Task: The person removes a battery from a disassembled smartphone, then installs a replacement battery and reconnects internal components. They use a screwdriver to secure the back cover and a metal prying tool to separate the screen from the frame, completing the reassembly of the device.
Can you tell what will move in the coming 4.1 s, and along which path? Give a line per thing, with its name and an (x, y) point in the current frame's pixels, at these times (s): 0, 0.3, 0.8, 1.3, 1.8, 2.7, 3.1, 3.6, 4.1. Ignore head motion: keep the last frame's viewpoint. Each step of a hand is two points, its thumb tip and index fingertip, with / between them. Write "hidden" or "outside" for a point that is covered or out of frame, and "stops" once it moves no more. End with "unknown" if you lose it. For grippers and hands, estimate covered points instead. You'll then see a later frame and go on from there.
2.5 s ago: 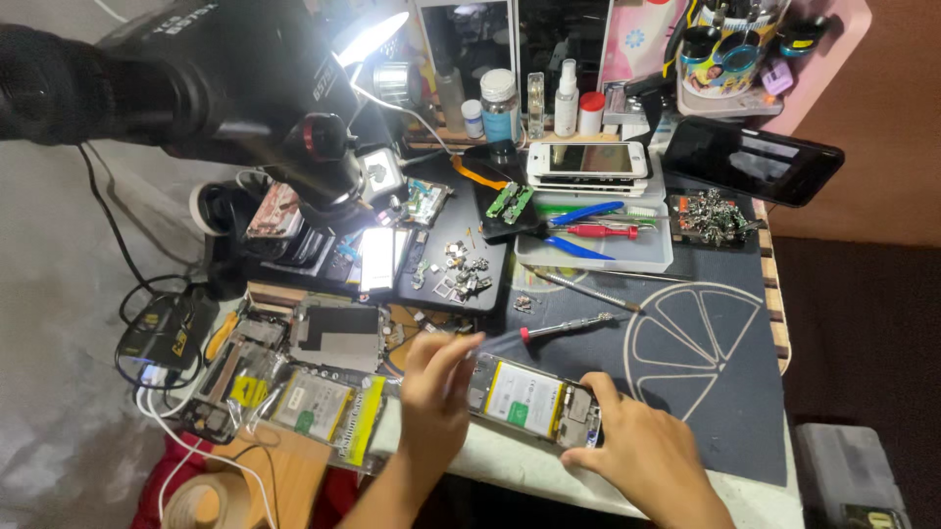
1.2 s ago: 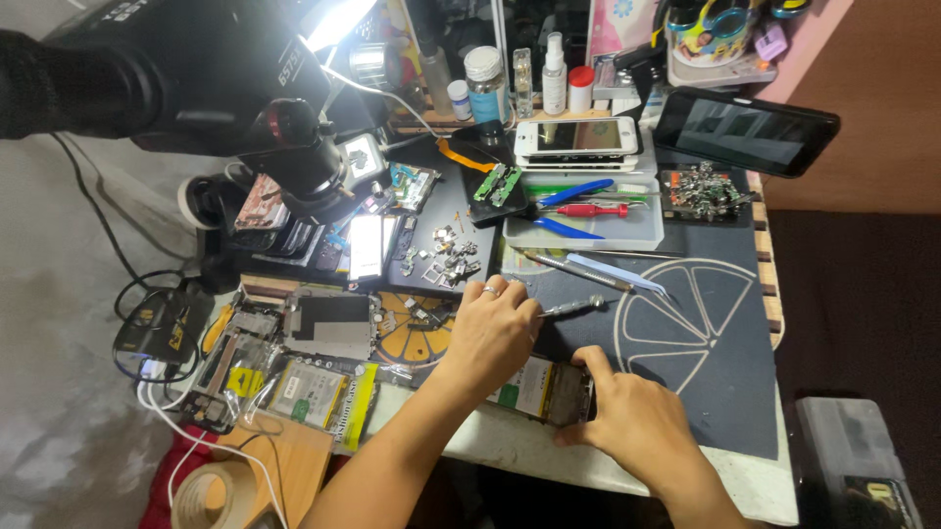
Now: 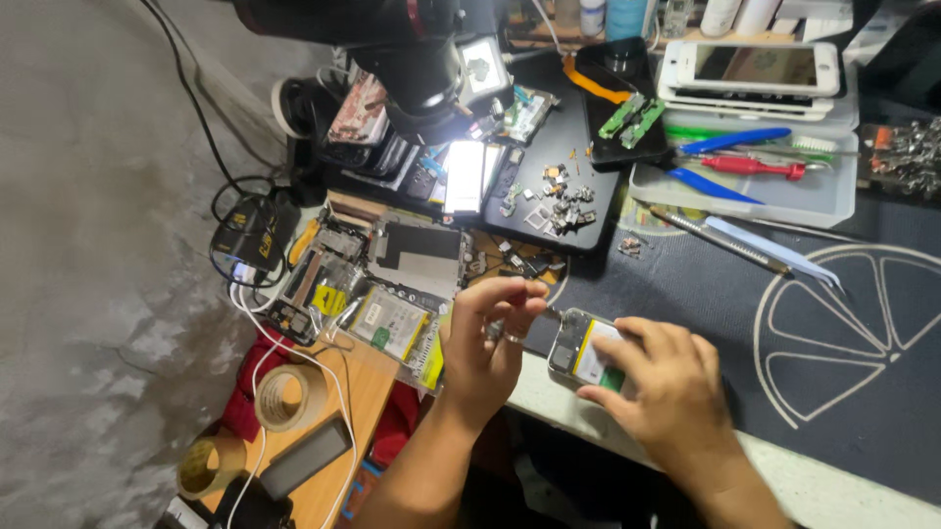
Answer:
opened white smartphone: (615, 363) (639, 371) (639, 371) (639, 371) (639, 371) (638, 362) (636, 357) (637, 356) (644, 349)
yellow-edged phone battery with green sticker: (604, 359) (625, 364) (625, 364) (625, 364) (625, 364) (622, 356) (620, 351) (624, 349) (628, 340)
silver precision screwdriver with red cap: (535, 306) (549, 306) (605, 328) (599, 328) (534, 292) (546, 286) (552, 289) (547, 287) (637, 261)
left hand: (536, 303)/(516, 283) (535, 306)/(514, 286) (598, 329)/(594, 310) (594, 332)/(575, 306) (554, 304)/(503, 274) (565, 300)/(521, 271) (566, 298)/(521, 270) (564, 300)/(517, 274) (625, 272)/(615, 250)
right hand: (586, 396)/(602, 341) (828, 299)/(825, 295) (923, 304)/(875, 357) (838, 303)/(858, 304) (714, 361)/(718, 347) (632, 406)/(633, 402) (620, 400)/(622, 390) (608, 403)/(610, 364) (594, 391)/(596, 368)

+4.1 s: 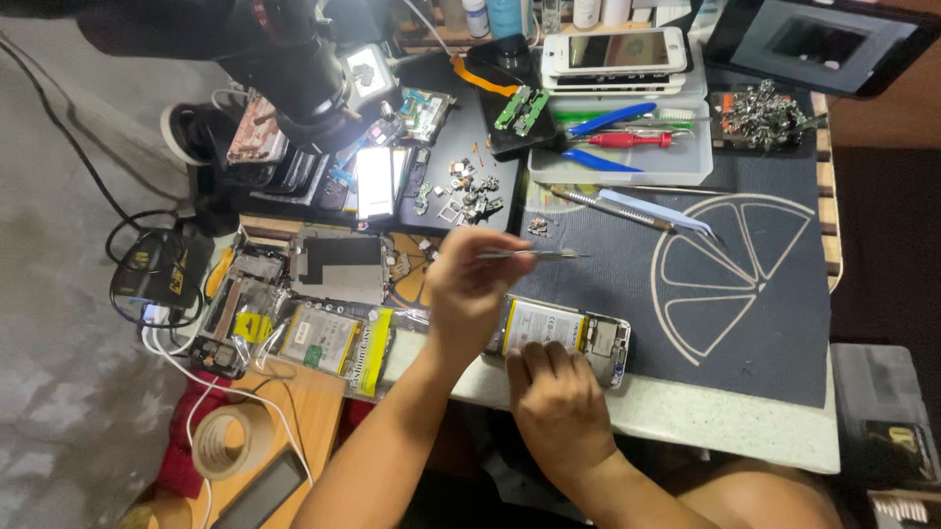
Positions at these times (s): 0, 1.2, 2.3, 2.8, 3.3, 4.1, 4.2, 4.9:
silver precision screwdriver with red cap: (532, 254) (612, 257) stops
left hand: (525, 267)/(512, 248) (506, 372)/(505, 360) (521, 363)/(522, 356) (522, 359)/(522, 344) (518, 363)/(527, 356) (525, 366)/(523, 358) (527, 365)/(525, 355) (526, 387)/(534, 348)
right hand: (520, 383)/(518, 360) (585, 356)/(590, 323) (562, 384)/(564, 341) (564, 383)/(564, 342) (567, 383)/(567, 340) (567, 383)/(565, 338) (568, 382)/(564, 336) (564, 384)/(563, 348)

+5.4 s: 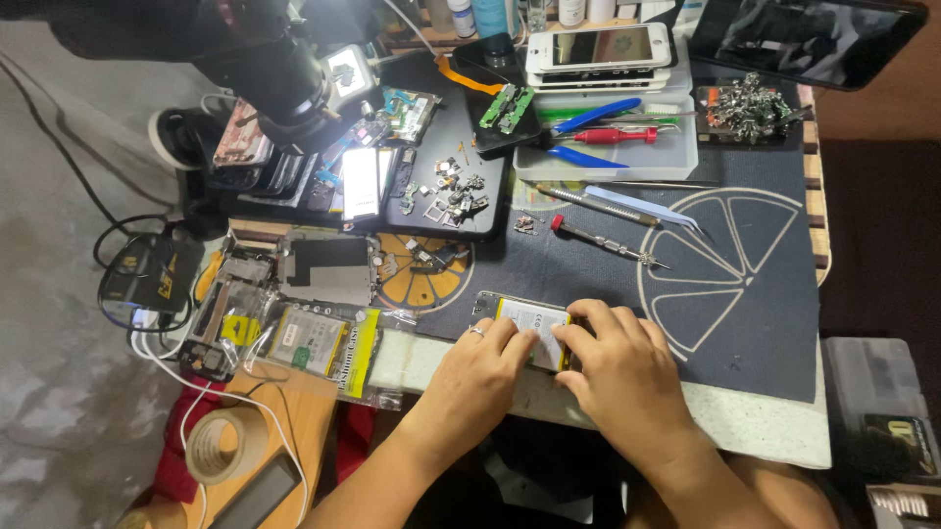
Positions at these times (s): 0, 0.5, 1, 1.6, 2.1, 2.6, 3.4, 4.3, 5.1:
opened white smartphone: (543, 335) (543, 332) (533, 332) (531, 340) (526, 331) (546, 330) (556, 335) (594, 327) (594, 343)
yellow-edged phone battery with green sticker: (532, 332) (534, 330) (522, 330) (522, 337) (526, 339) (545, 337) (550, 339) (560, 326) (539, 334)
left hand: (510, 367)/(533, 340) (526, 376)/(530, 356) (509, 373)/(518, 355) (516, 362)/(523, 359) (537, 361)/(539, 354) (558, 373)/(553, 365) (570, 402)/(573, 375) (545, 335)/(523, 359) (509, 327)/(471, 294)
right hand: (560, 382)/(555, 328) (562, 376)/(559, 328) (550, 381)/(542, 358) (561, 388)/(546, 369) (590, 352)/(610, 311) (567, 326)/(528, 306) (577, 337)/(521, 332) (627, 297)/(573, 273) (602, 323)/(573, 280)

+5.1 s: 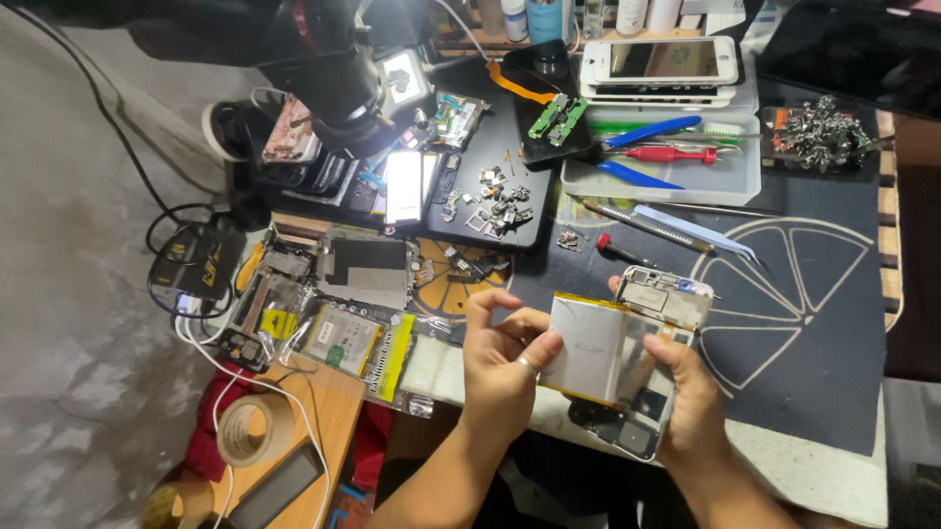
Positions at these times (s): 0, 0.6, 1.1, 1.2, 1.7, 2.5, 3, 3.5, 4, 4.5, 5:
opened white smartphone: (647, 364) (639, 377) (678, 354) (647, 345) (610, 335) (608, 343) stops
yellow-edged phone battery with green sticker: (587, 348) (555, 374) (495, 324) (507, 326) (515, 344) (581, 337) (603, 334) (652, 382) (639, 369) (652, 369) (658, 373)
left hand: (555, 338)/(517, 300) (553, 354)/(553, 357) (480, 313)/(484, 293) (496, 322)/(495, 291) (503, 355)/(520, 345) (575, 374)/(595, 362) (584, 334)/(588, 337) (627, 379)/(629, 392) (620, 352)/(632, 360) (624, 366)/(632, 373) (603, 375)/(614, 377)
right hand: (655, 342)/(625, 293) (624, 393)/(634, 352) (688, 334)/(658, 288) (649, 324)/(639, 297) (604, 330)/(655, 284) (639, 322)/(620, 328) (664, 321)/(629, 324) (683, 353)/(669, 361) (678, 338)/(656, 351) (680, 330)/(670, 350) (710, 315)/(687, 355)

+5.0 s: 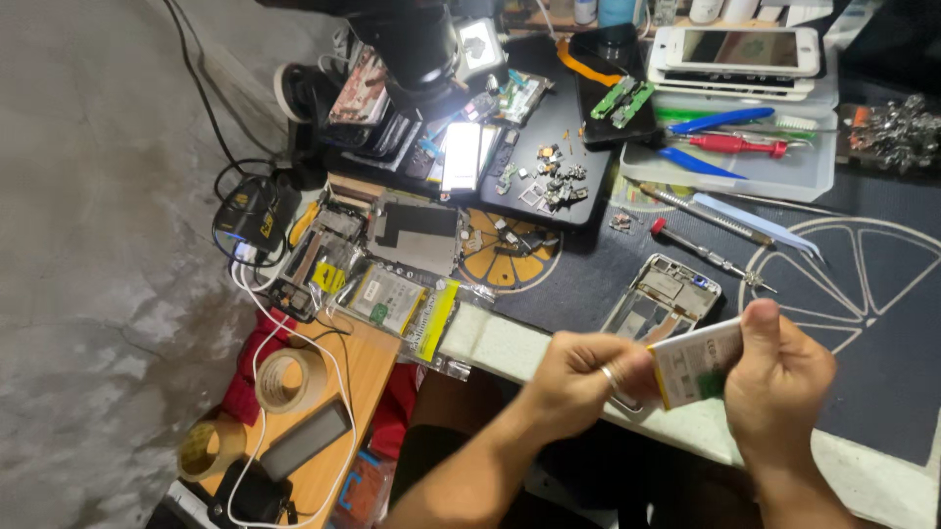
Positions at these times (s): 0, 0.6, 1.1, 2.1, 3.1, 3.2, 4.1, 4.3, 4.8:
yellow-edged phone battery with green sticker: (703, 361) (719, 352) (707, 354) (709, 358) (685, 348) (678, 348) (476, 149) (480, 163) (480, 163)
left hand: (647, 357)/(657, 361) (472, 173)/(459, 146) (460, 164)/(452, 148) (419, 162)/(442, 144) (595, 359)/(605, 313) (659, 420)/(653, 355) (516, 192)/(478, 167) (637, 370)/(606, 311) (595, 395)/(612, 325)
right hand: (763, 308)/(731, 350) (789, 298)/(730, 336) (766, 296)/(721, 341) (768, 298)/(721, 337) (744, 308)/(706, 324) (735, 311)/(698, 323) (736, 293)/(712, 300) (735, 297)/(730, 297) (707, 320)/(707, 300)

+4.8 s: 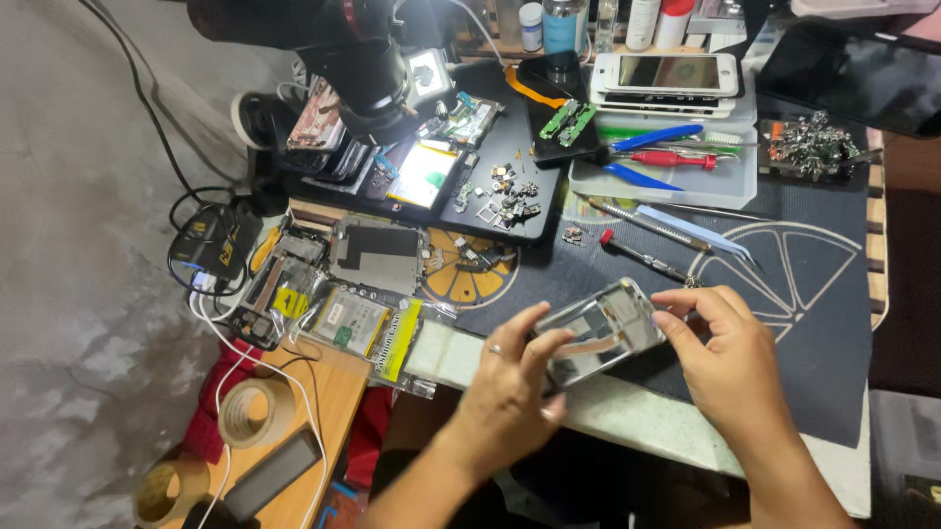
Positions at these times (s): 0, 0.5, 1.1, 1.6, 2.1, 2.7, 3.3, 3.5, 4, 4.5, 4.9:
opened white smartphone: (595, 335) (577, 343) (577, 347) (585, 341) (582, 348) (570, 352) (543, 397) (543, 395) (574, 346) stops
left hand: (556, 395)/(566, 326) (530, 346)/(546, 286) (501, 348)/(510, 331) (536, 372)/(559, 342) (549, 381)/(563, 367) (550, 394)/(554, 384) (539, 410)/(546, 387) (539, 412)/(545, 388) (549, 381)/(558, 371) (559, 387)/(568, 369) (555, 391)/(570, 374)
right hand: (655, 316)/(655, 297) (618, 340)/(614, 312) (612, 337)/(615, 320) (613, 393)/(612, 375) (641, 369)/(648, 338) (641, 392)/(636, 354) (584, 474)/(575, 469) (571, 478)/(560, 468) (640, 339)/(635, 318) (623, 344)/(634, 310) (611, 348)/(621, 350)

